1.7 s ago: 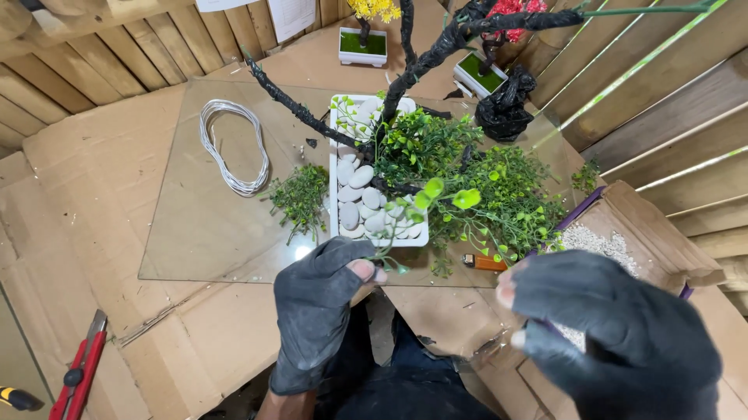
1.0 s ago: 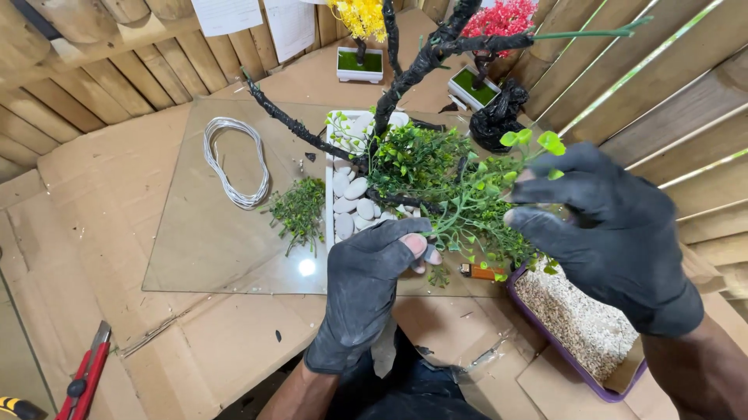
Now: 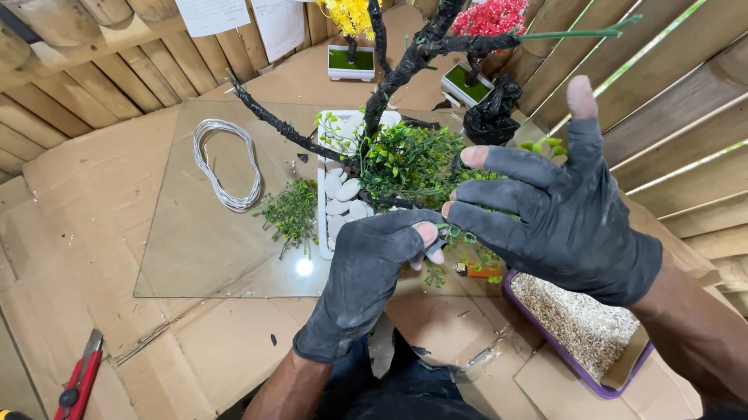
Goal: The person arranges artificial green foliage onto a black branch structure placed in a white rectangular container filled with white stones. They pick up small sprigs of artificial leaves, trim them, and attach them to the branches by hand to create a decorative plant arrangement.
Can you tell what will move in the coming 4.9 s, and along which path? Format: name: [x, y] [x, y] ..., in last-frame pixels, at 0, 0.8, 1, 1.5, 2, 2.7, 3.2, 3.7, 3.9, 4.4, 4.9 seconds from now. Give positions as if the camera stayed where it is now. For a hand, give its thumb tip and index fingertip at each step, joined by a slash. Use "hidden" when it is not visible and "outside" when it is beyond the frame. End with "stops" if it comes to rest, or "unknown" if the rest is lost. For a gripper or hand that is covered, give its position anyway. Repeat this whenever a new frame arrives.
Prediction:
green artificial leaf sprig: [497, 204] [467, 219] [466, 217] [464, 219] [461, 222] [468, 219] [478, 227] [478, 227] [474, 224] [506, 234] [506, 234]
left hand: [427, 227]/[444, 220] [395, 232]/[393, 206] [410, 238]/[404, 215] [419, 223]/[423, 202] [421, 221]/[427, 205] [424, 224]/[428, 204] [427, 231]/[428, 209] [427, 227]/[433, 209] [426, 225]/[432, 204] [409, 240]/[413, 219] [286, 265]/[291, 252]
right hand: [464, 214]/[446, 207] [469, 213]/[458, 205] [468, 214]/[457, 203] [464, 209]/[453, 202] [458, 213]/[450, 206] [451, 206]/[455, 204] [453, 210]/[460, 219] [451, 213]/[455, 221] [447, 216]/[451, 213] [691, 212]/[670, 187] [539, 284]/[534, 284]

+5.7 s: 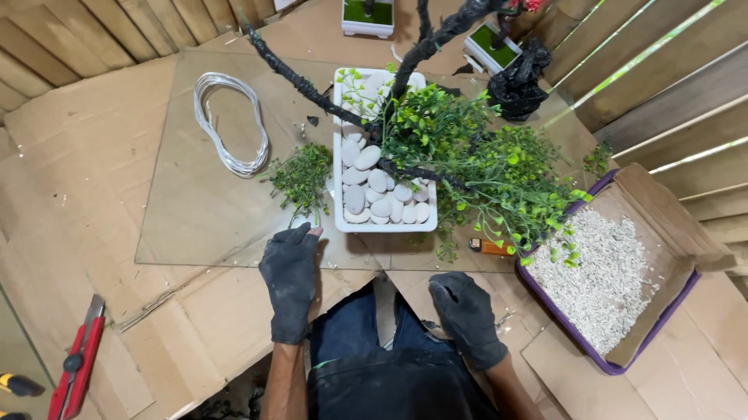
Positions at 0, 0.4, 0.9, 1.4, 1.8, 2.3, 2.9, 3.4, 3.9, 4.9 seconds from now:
green artificial leaf sprig: hidden hidden hidden hidden [300, 194] [307, 190] [301, 202] [304, 203] [309, 204] [299, 210]
left hand: [319, 241]/[320, 230] [319, 226]/[313, 229] [311, 237]/[310, 227] [311, 235]/[313, 235] [294, 235]/[302, 233] [288, 218]/[293, 213] [282, 225]/[288, 223] [305, 235]/[311, 236] [310, 239]/[299, 210] [285, 216]/[292, 198]
right hand: [436, 285]/[434, 282] [422, 277]/[429, 272] [426, 275]/[429, 272] [426, 277]/[429, 271] [427, 276]/[429, 271] [426, 277]/[429, 272] [329, 285]/[330, 258] [320, 240]/[313, 249] [321, 232]/[309, 246] [336, 251]/[327, 254]

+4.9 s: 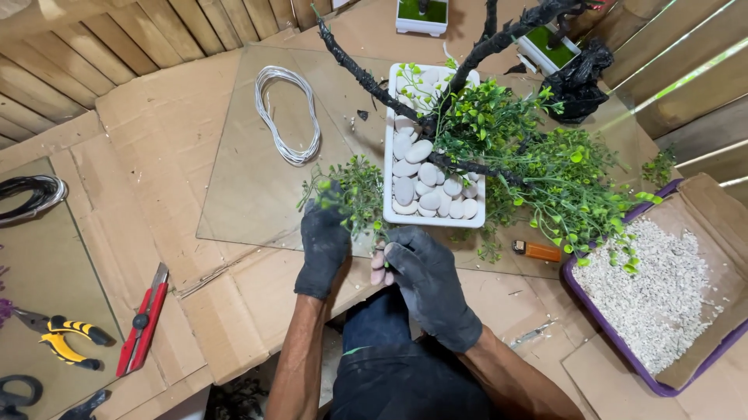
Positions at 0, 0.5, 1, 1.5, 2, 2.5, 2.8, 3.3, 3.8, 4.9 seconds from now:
green artificial leaf sprig: [354, 204] [365, 203] [394, 226] [529, 251] [578, 224] [609, 258] [601, 268] [562, 251] [556, 219] [533, 219]
left hand: [328, 210]/[336, 194] [352, 231]/[336, 213] [417, 284]/[416, 269] [467, 284]/[478, 271] [475, 258]/[483, 249] [508, 277]/[514, 272] [515, 277]/[523, 275] [504, 253]/[522, 256] [510, 219]/[513, 191] [445, 169]/[476, 148]
right hand: [387, 246]/[377, 248] [406, 252]/[405, 258] [439, 279]/[449, 272] [487, 292]/[512, 279] [675, 289]/[711, 272] [597, 309]/[601, 276] [585, 304]/[556, 277] [589, 269]/[571, 246] [576, 219]/[567, 211] [549, 207]/[563, 209]

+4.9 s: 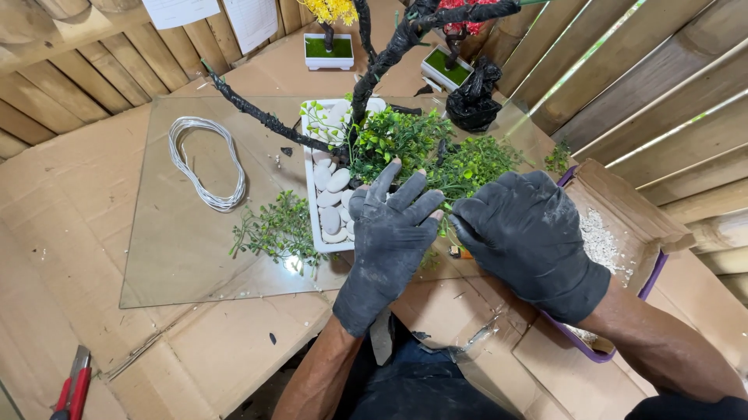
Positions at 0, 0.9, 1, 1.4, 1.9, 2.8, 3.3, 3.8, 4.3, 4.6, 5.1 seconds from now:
green artificial leaf sprig: [448, 224] [444, 237] [444, 239] [443, 237] [445, 243] [442, 246] [462, 235] stops
left hand: [369, 190]/[394, 166] [389, 195]/[412, 184] [431, 204]/[435, 194] [434, 203]/[434, 197] [436, 204]/[439, 194] [433, 214]/[434, 193] [423, 205]/[426, 190] [341, 221]/[340, 202] [328, 225]/[322, 208] [336, 226]/[330, 209] [365, 224]/[326, 186]
right hand: [458, 211]/[471, 211] [450, 205]/[458, 198] [451, 205]/[457, 198] [449, 209]/[456, 199] [450, 225]/[446, 194] [450, 222]/[449, 197] [569, 236]/[582, 209] [729, 262]/[717, 320] [511, 281]/[494, 286] [459, 281]/[453, 279] [445, 275]/[445, 264]

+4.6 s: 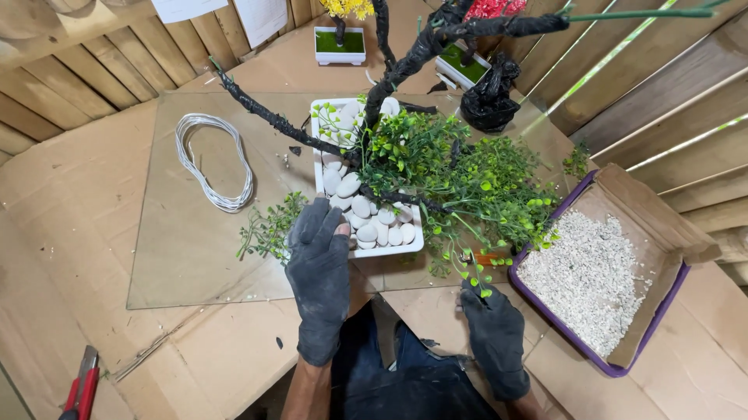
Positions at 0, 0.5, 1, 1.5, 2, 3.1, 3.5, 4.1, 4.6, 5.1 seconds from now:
green artificial leaf sprig: hidden hidden [265, 231] [265, 231] [265, 231] [268, 227] [265, 228] [260, 213] [431, 300] [511, 319]
left hand: [343, 233]/[337, 216] [373, 233]/[334, 193] [276, 270]/[262, 258] [259, 263]/[263, 257] [268, 247]/[259, 242] [248, 255]/[244, 254] [237, 257]/[246, 259] [243, 254]/[241, 253] [377, 316]/[376, 313] [428, 329]/[433, 323]
right hand: [468, 290]/[462, 286] [454, 283]/[455, 271] [432, 293]/[430, 282] [425, 308]/[421, 295] [418, 313]/[415, 300] [408, 323]/[402, 311] [415, 316]/[411, 303] [411, 318]/[408, 306] [417, 376]/[412, 332] [456, 347]/[460, 311]

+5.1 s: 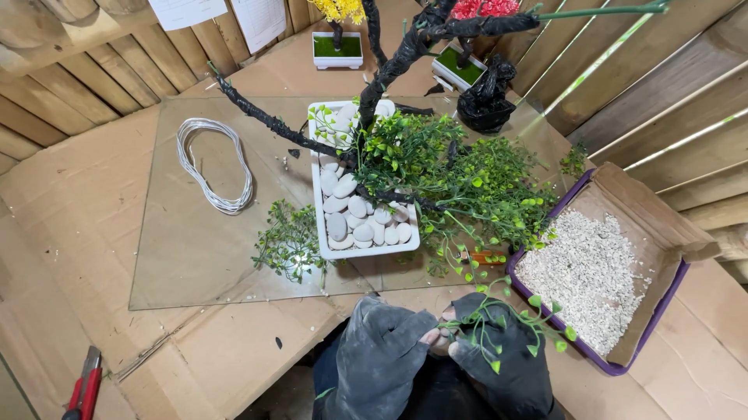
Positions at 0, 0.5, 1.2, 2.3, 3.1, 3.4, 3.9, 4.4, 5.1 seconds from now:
green artificial leaf sprig: [505, 317] [524, 311] [644, 201] [494, 214] [498, 213] [499, 215] [495, 210] stops
left hand: [424, 328]/[429, 322] [448, 332]/[451, 317] [384, 193]/[401, 183] [400, 188]/[408, 177] [402, 178]/[405, 172] [404, 172]/[405, 171] [392, 195]/[403, 175] [396, 212]/[390, 199] [398, 214]/[391, 189]
right hand: [452, 345]/[456, 311] [461, 350]/[469, 322] [572, 195]/[575, 181] [460, 205]/[450, 194] [488, 176]/[457, 192] [480, 202]/[454, 211] [485, 210]/[464, 216] [483, 214]/[467, 216] [481, 218]/[471, 217]

